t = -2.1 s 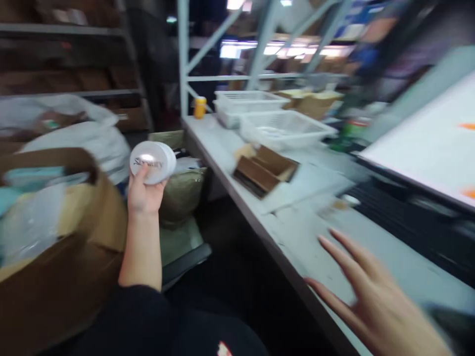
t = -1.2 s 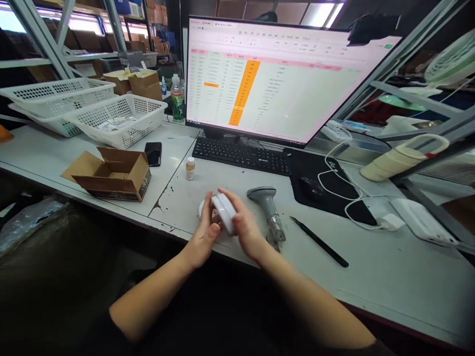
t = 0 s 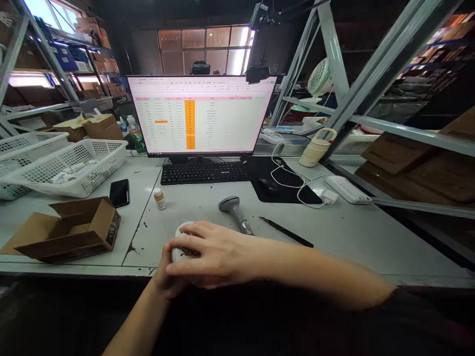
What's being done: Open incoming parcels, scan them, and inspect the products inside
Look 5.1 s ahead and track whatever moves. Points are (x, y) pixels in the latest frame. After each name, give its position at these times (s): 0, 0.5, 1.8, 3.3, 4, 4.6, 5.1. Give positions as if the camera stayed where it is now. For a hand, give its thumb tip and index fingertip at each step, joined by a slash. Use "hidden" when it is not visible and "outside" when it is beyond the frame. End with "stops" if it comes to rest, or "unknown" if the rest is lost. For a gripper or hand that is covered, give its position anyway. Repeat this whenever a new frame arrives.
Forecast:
round white beauty case: (184, 255) (199, 263) (164, 245) (192, 250) (190, 247) (194, 243) (195, 248)
left hand: (172, 235)/(196, 244) (183, 243)/(211, 245) (138, 248)/(165, 226) (184, 261)/(196, 230) (187, 257)/(191, 229) (199, 262)/(185, 225) (209, 274)/(188, 237)
right hand: (195, 281)/(169, 271) (197, 298)/(177, 268) (182, 232)/(166, 225) (203, 278)/(181, 225) (195, 268)/(182, 227) (192, 254)/(184, 224) (196, 260)/(186, 224)

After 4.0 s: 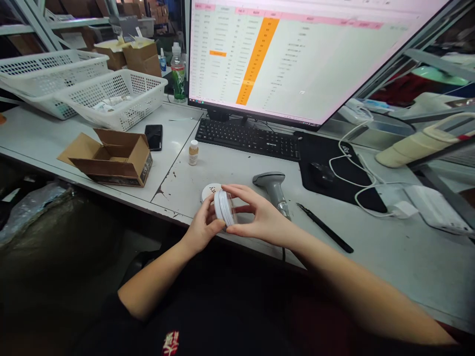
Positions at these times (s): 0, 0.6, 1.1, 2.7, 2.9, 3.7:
left hand: (222, 216)/(225, 192) (233, 225)/(223, 186) (236, 238)/(223, 199) unknown
right hand: (226, 228)/(219, 187) (228, 215)/(222, 184) (231, 222)/(224, 185) (208, 210)/(192, 193) (231, 196)/(221, 178) (318, 166)/(322, 161)

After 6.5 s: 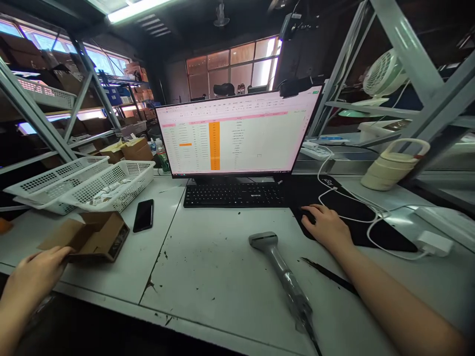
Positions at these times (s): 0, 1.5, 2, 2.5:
small open cardboard box: (91, 237) (118, 278) hidden hidden
left hand: (60, 256)/(74, 255) (95, 307)/(113, 292) unknown

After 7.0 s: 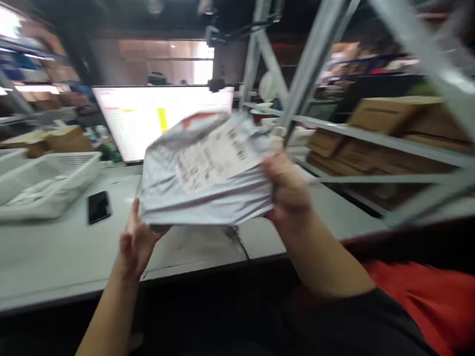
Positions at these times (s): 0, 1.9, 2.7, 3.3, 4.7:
gray plastic mailer bag: (206, 173) (148, 226) (152, 222) (150, 227) (159, 232)
long black knife: hidden (229, 201) (229, 201) (220, 195) (214, 201)
right hand: (280, 146)/(269, 140) (201, 181)/(202, 175) (212, 184)/(207, 177) (211, 192)/(208, 190) (185, 216)/(181, 221)

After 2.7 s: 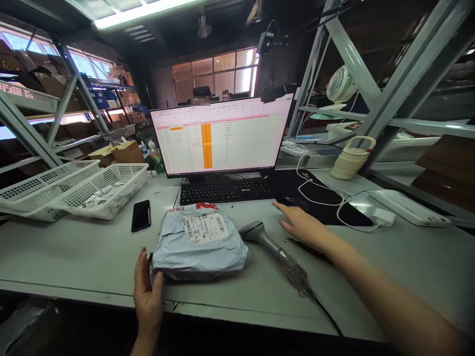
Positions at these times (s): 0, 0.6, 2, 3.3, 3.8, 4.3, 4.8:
gray plastic mailer bag: (199, 242) (198, 254) (206, 262) (198, 283) (190, 272) (205, 272) (201, 263)
long black knife: (306, 247) (290, 236) (285, 248) (313, 255) stops
light blue product box: hidden hidden hidden hidden hidden (215, 275) (207, 269)
left hand: (156, 269)/(146, 252) (166, 269)/(168, 265) (208, 233)/(200, 243) (199, 261)/(185, 260) (158, 242)/(153, 245) (197, 308)/(176, 313) (190, 319)/(189, 293)
right hand: (273, 212)/(266, 200) (274, 227)/(268, 221) (239, 254)/(233, 257) (218, 297)/(232, 283) (249, 299)/(257, 297) (233, 236)/(230, 238) (206, 292)/(198, 286)

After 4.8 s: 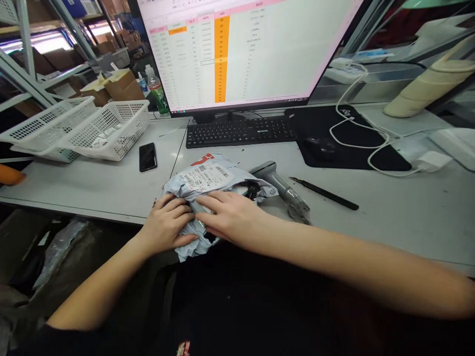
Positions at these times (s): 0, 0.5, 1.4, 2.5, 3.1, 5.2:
gray plastic mailer bag: (208, 196) (203, 198) (215, 208) (156, 206) (146, 201) (1, 272)
light blue product box: (213, 199) (201, 191) (230, 126) (206, 171) (166, 187) (166, 187)
clear case with beige silicone pads: hidden hidden hidden (144, 222) hidden (246, 185)
left hand: (196, 234)/(196, 218) (185, 231)/(180, 212) (168, 233)/(184, 213) (134, 239)/(124, 215) (129, 242)/(112, 212) (50, 223)/(33, 222)
right hand: (211, 217)/(203, 212) (227, 205)/(210, 195) (270, 130)/(269, 130) (190, 186)/(192, 169) (146, 217)/(128, 219) (265, 189)/(279, 168)

